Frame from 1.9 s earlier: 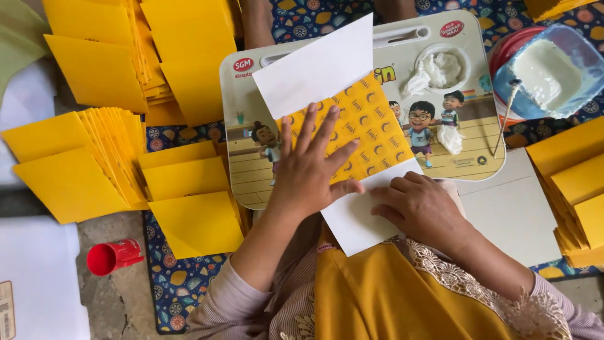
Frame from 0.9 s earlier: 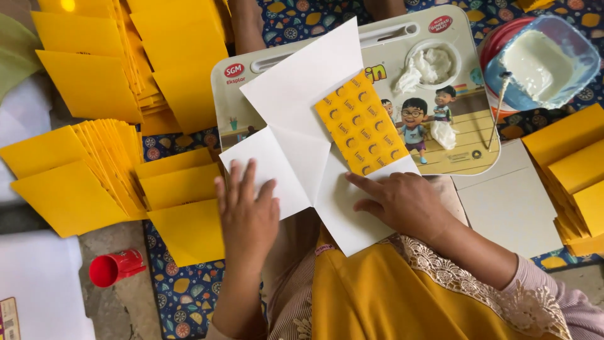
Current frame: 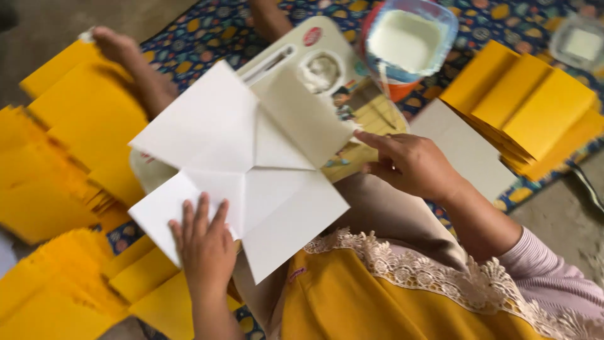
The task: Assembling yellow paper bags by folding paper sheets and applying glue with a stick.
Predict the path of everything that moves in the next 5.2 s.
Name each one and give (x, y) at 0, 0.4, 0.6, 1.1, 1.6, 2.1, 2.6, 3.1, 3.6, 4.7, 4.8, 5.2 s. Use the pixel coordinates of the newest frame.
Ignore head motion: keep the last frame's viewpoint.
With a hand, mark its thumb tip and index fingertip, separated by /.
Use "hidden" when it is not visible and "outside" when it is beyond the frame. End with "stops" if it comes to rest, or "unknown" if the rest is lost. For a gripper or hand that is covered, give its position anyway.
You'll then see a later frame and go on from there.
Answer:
yellow and white paper bag sheet: (247, 172) (238, 174) (232, 168) (229, 170) (213, 183) (207, 183) (204, 186) (209, 185) (214, 163) (200, 180) (205, 180) (206, 176)
gray cardboard insert: (460, 151) (436, 158) (430, 155) (443, 179) (203, 207) (215, 202) (213, 187) (213, 190) (248, 145) (251, 157) (253, 160) (257, 161)
left hand: (226, 229)/(226, 204) (249, 238)/(238, 212) (255, 247)/(235, 216) (270, 240)/(246, 207) (262, 243)/(240, 216) (154, 288)/(147, 276) (228, 252)/(208, 234) (212, 247)/(201, 230) (247, 187)/(237, 170) (248, 198)/(232, 167) (249, 201)/(228, 171) (224, 210)/(204, 185)
right hand: (369, 170)/(357, 135) (416, 179)/(421, 148) (414, 184)/(419, 147) (486, 151)/(474, 138) (232, 247)/(208, 253) (225, 253)/(202, 256) (250, 211)/(231, 198) (304, 151)/(279, 140) (338, 117)/(327, 98) (260, 176)/(242, 162) (263, 178)/(249, 161) (269, 179)/(255, 161)

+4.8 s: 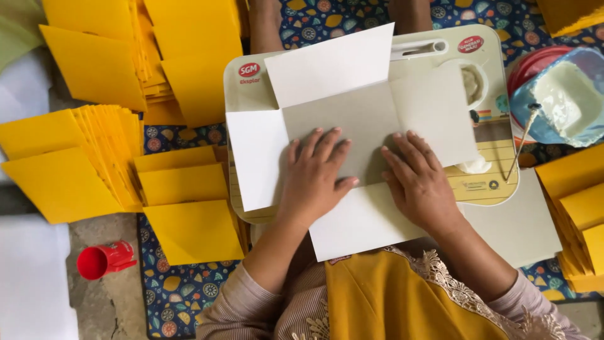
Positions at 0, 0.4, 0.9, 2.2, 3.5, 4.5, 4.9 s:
yellow and white paper bag sheet: (342, 144) (343, 140) (341, 142) (343, 145) (354, 143) (355, 144) (363, 141)
gray cardboard insert: (342, 142) (343, 141) (345, 143) (345, 146) (349, 147) (351, 147) (354, 144)
left hand: (351, 182)/(349, 144) (321, 177)/(317, 144) (322, 177)/(315, 146) (389, 143)/(386, 112) (408, 155)/(387, 110) (406, 155)/(390, 110) (410, 159)/(403, 108)
right hand: (385, 170)/(384, 148) (385, 173)/(384, 151) (388, 172)/(386, 153) (388, 175)/(388, 154) (452, 177)/(482, 152) (461, 170)/(479, 143) (496, 167)/(525, 152)

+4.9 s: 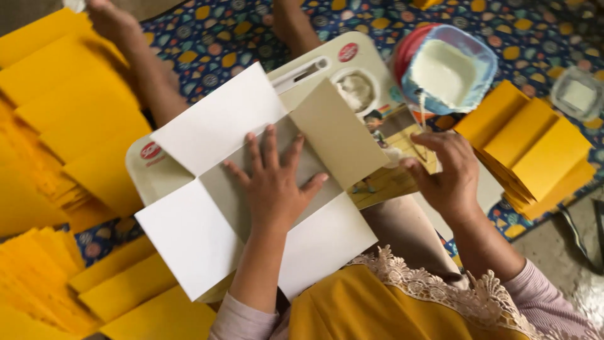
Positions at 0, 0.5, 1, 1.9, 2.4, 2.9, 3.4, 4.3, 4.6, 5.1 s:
thin glue applicator stick: (424, 123) (422, 118) (481, 70) (475, 68) (465, 82) (398, 172) (374, 188) (396, 176) (370, 193) (415, 163)
right hand: (397, 161)/(416, 139) (424, 143)/(435, 137) (511, 78)/(508, 76) (498, 73)/(495, 69) (486, 83)/(483, 82) (418, 175)/(415, 176) (388, 190)/(385, 191) (410, 181)/(408, 184) (380, 193)/(376, 196) (435, 170)/(431, 174)

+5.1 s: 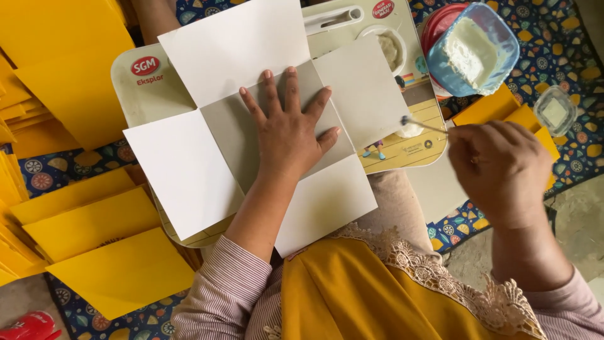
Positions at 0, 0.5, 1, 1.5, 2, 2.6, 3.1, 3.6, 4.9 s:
thin glue applicator stick: (435, 129) (435, 131) (433, 127) (402, 145) (440, 127) (410, 87) (392, 51) (383, 51) (387, 64)
right hand: (461, 135)/(458, 137) (455, 136)/(453, 139) (452, 129)/(448, 134) (422, 142)/(416, 153) (459, 130)/(457, 137) (425, 93)/(425, 91) (409, 49)/(405, 51) (399, 51)/(397, 56) (406, 61)/(404, 66)

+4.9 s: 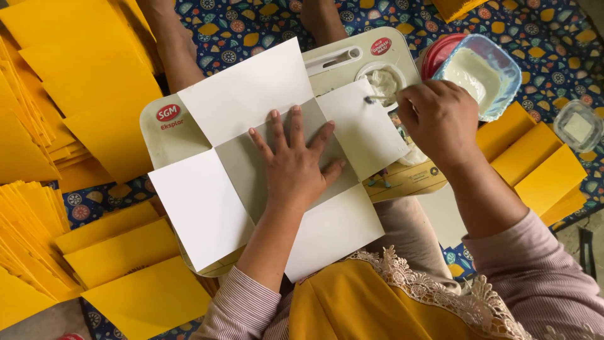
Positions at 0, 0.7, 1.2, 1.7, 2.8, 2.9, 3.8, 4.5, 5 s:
thin glue applicator stick: (389, 98) (418, 137) (498, 101) (491, 90) (393, 82) (389, 83) (384, 84) (374, 90) (378, 90)
right hand: (407, 95)/(406, 100) (435, 139)/(435, 143) (520, 110)/(520, 112) (508, 98)/(504, 93) (418, 83)/(414, 82) (413, 84)/(407, 82) (405, 86)/(402, 82) (394, 93)/(388, 90) (402, 94)/(396, 91)

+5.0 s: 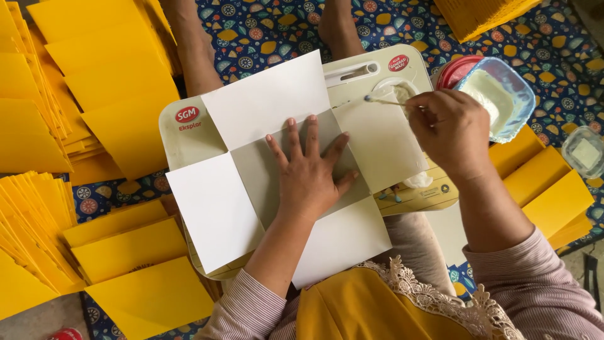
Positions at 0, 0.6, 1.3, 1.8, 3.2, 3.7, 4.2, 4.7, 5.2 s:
thin glue applicator stick: (395, 103) (364, 115) (422, 95) (376, 114) (441, 175) (398, 182) (392, 184) (390, 184) (383, 186)
right hand: (418, 108)/(413, 105) (380, 112)/(379, 115) (447, 103)/(442, 97) (395, 113)/(390, 116) (460, 187)/(462, 184) (417, 189)/(416, 188) (411, 188)/(407, 186) (405, 188)/(404, 186) (399, 189)/(399, 188)

